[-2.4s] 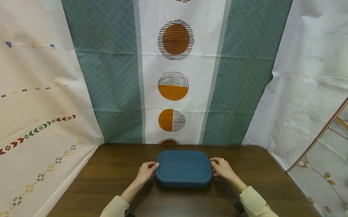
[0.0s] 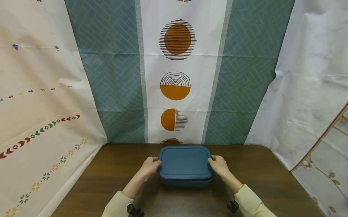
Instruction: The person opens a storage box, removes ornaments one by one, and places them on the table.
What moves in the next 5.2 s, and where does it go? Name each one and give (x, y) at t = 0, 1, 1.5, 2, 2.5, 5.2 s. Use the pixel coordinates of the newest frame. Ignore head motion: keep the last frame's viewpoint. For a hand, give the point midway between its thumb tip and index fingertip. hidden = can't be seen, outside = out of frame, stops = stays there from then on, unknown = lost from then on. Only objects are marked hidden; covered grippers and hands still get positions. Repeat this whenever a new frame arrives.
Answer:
blue box lid: (185, 162) (176, 160) (170, 160) (164, 160) (158, 162) (122, 173)
left hand: (157, 160) (148, 161) (142, 160) (136, 161) (131, 162) (95, 171)
right hand: (210, 158) (202, 157) (196, 157) (189, 157) (184, 159) (138, 180)

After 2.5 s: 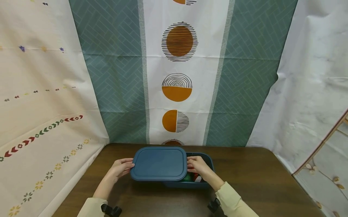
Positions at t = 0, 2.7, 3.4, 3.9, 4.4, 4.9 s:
blue box lid: (159, 163) (123, 174) (127, 174) stops
left hand: (132, 163) (97, 171) (102, 173) (105, 169) (120, 163) (133, 162)
right hand: (185, 160) (139, 180) (145, 174) (143, 175) (146, 172) (163, 167)

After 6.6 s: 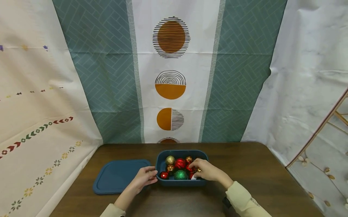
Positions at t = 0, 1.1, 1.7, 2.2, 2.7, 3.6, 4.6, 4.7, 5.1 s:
red and white ornament: (193, 176) (195, 176) (196, 173) (197, 164) (202, 158) (214, 151) (222, 160) stops
right hand: (189, 172) (193, 179) (193, 174) (193, 164) (198, 158) (210, 150) (218, 160) stops

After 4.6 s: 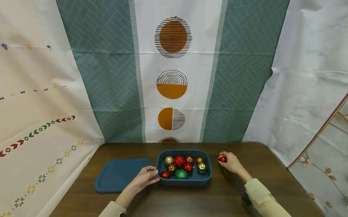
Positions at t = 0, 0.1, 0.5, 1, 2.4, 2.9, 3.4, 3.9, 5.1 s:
red and white ornament: (223, 160) (223, 160) (224, 162) hidden (231, 164) stops
shiny gold ornament: (202, 168) (202, 168) (202, 168) (202, 168) (202, 168) (201, 167) (201, 169) (199, 168) (208, 158)
right hand: (219, 160) (219, 161) (220, 160) (216, 157) (198, 167) (197, 169) (199, 173) (195, 170) (203, 159)

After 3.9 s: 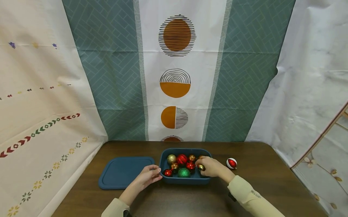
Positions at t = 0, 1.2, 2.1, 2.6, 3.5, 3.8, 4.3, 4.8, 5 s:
shiny gold ornament: (202, 167) (211, 157) (232, 160) (239, 166) hidden hidden (240, 167) stops
right hand: (197, 169) (205, 157) (227, 159) (234, 165) (223, 160) (215, 159) (202, 158) (198, 160) (198, 161)

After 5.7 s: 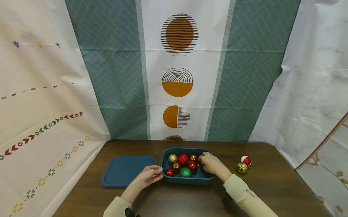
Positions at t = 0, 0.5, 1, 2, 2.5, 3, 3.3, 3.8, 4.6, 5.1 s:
matte orange ornament: (202, 161) (203, 158) (207, 153) (223, 151) (225, 158) hidden hidden hidden (227, 162) (227, 162)
right hand: (201, 164) (199, 161) (203, 154) (220, 152) (222, 159) (223, 158) (219, 152) (209, 153) (193, 163) (185, 168)

